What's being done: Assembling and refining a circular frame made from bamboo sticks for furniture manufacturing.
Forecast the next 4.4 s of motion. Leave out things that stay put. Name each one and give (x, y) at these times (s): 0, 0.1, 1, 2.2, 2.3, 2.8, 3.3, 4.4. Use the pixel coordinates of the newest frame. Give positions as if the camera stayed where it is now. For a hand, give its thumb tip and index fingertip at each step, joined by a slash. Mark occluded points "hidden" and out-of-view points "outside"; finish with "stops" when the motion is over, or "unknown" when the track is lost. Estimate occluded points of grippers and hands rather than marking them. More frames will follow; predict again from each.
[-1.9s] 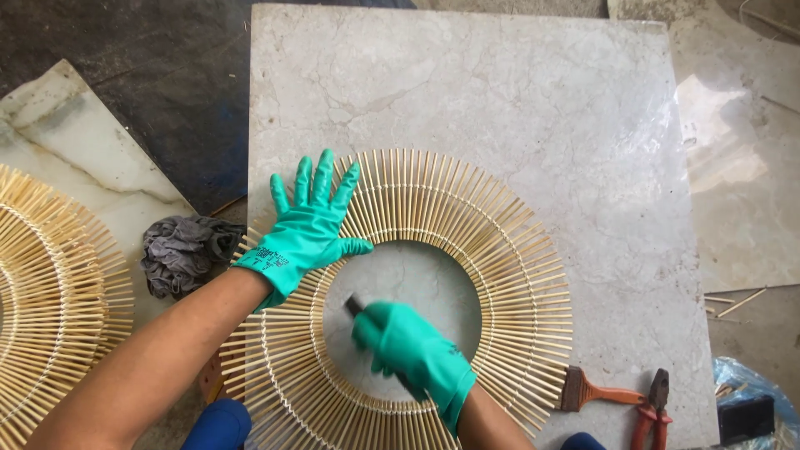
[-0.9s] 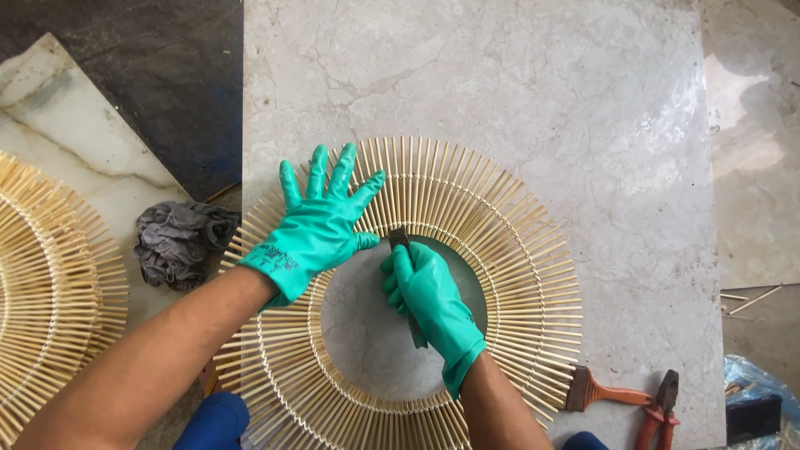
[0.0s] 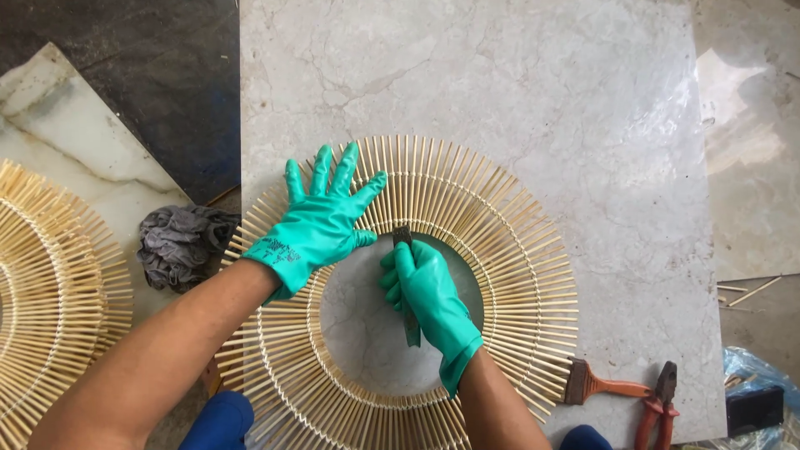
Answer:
circular woven bamboo stick frame: (398, 312) (395, 317) (393, 311) (392, 307) (389, 308) (395, 315) (398, 321) (393, 343)
flat dark metal blade: (408, 286) (406, 291) (416, 341) (405, 280) (403, 281) (411, 283) (417, 295) (401, 315)
left hand: (374, 245)/(380, 181) (373, 244)/(381, 180) (367, 242)/(357, 163) (376, 231)/(382, 167) (375, 231)/(383, 167) (370, 244)/(370, 175) (361, 247)/(350, 199) (352, 257)/(371, 222)
right hand: (399, 251)/(387, 267) (399, 252)/(386, 269) (381, 329)/(386, 346) (394, 241)/(384, 261) (393, 241)/(383, 261) (405, 254)/(387, 272) (407, 258)/(397, 272) (388, 279)/(378, 298)

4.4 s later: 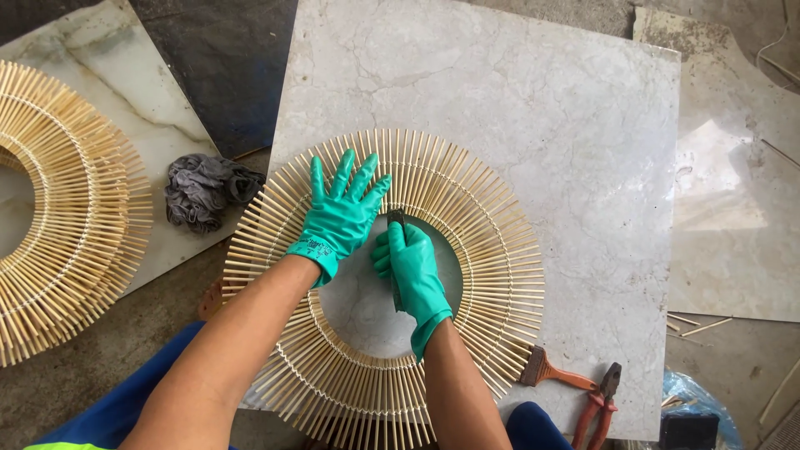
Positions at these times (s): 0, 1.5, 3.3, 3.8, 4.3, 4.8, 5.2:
circular woven bamboo stick frame: (385, 288) (379, 294) (409, 297) (386, 309) stops
flat dark metal blade: (398, 260) (390, 264) hidden (401, 287) stops
left hand: (363, 206)/(386, 177) (365, 216)/(374, 181) (412, 247)/(410, 199) (367, 231)/(385, 200) (365, 231)/(386, 200) (364, 229)/(382, 199) (371, 229)/(369, 197)

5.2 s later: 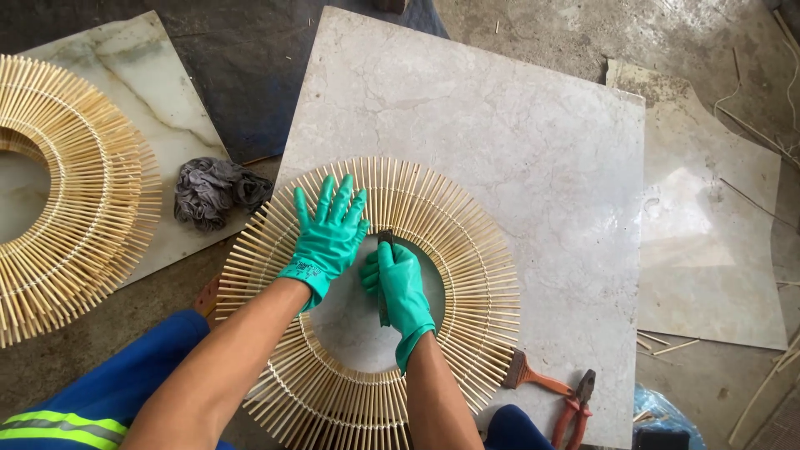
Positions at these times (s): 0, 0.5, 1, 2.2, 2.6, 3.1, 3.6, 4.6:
flat dark metal blade: (385, 278) (385, 276) (383, 275) (387, 274) (386, 273) (395, 247) (397, 238) (401, 233)
right hand: (382, 243)/(369, 261) (380, 242)/(367, 259) (385, 240)/(370, 256) (383, 240)/(373, 257) (382, 238)/(370, 255) (385, 215)/(378, 232) (384, 206)/(378, 228) (391, 200)/(387, 223)

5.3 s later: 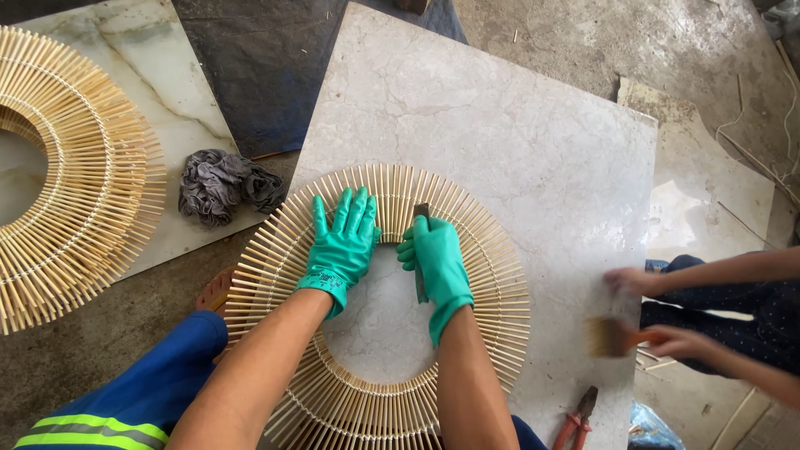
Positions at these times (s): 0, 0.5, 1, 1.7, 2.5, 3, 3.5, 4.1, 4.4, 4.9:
flat dark metal blade: (421, 252) (400, 289) (405, 288) (404, 241) (407, 276) (401, 279) (409, 266) (411, 244) (426, 240) (423, 219)
right hand: (414, 222)/(405, 241) (401, 253)/(387, 268) (410, 254)/(394, 267) (394, 209)/(387, 228) (406, 239)/(396, 256) (400, 246)/(388, 262) (404, 231)/(393, 245) (403, 208)/(396, 229) (415, 209)/(408, 224) (408, 196)/(421, 205)

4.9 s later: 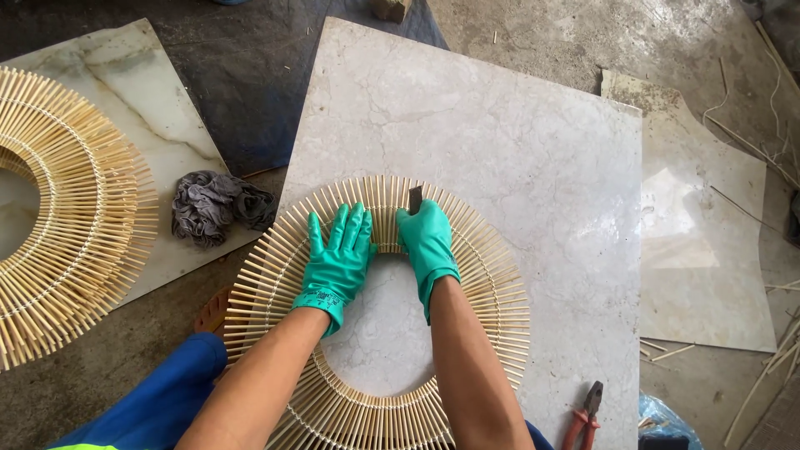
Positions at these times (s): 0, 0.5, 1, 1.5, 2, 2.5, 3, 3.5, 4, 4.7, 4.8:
flat dark metal blade: (416, 231) (404, 227) (403, 228) (402, 226) (401, 291) (399, 292) (400, 295) (400, 301) (399, 289) stops
left hand: (371, 248)/(366, 214) (370, 249)/(366, 214) (369, 248)/(366, 213) (374, 244)/(370, 212) (367, 246)/(361, 211) (366, 244)/(359, 209) (366, 244)/(359, 211) (359, 246)/(350, 212) (373, 233)/(381, 204) stops
right hand: (399, 211)/(413, 218) (388, 207)/(400, 215) (383, 210)/(398, 213) (386, 208)/(404, 209) (401, 257)/(388, 271) (396, 258)/(384, 274) (398, 260)/(385, 275) (397, 266)/(386, 280) (391, 258)/(381, 274) (399, 257)/(386, 273) (398, 257)/(386, 274)

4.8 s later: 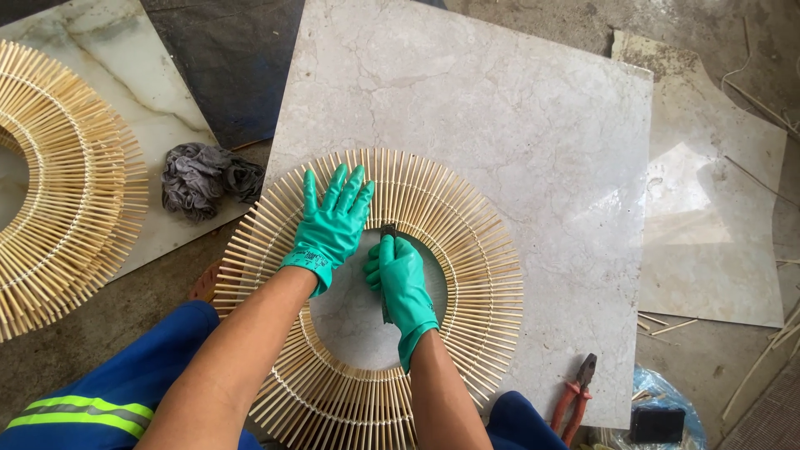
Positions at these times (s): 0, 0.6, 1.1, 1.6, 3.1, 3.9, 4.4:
left hand: (363, 212)/(370, 182) (364, 212)/(369, 183) (364, 210)/(369, 181) (361, 211)/(367, 182) (367, 212)/(366, 179) (366, 212)/(365, 179) (358, 214)/(353, 183)

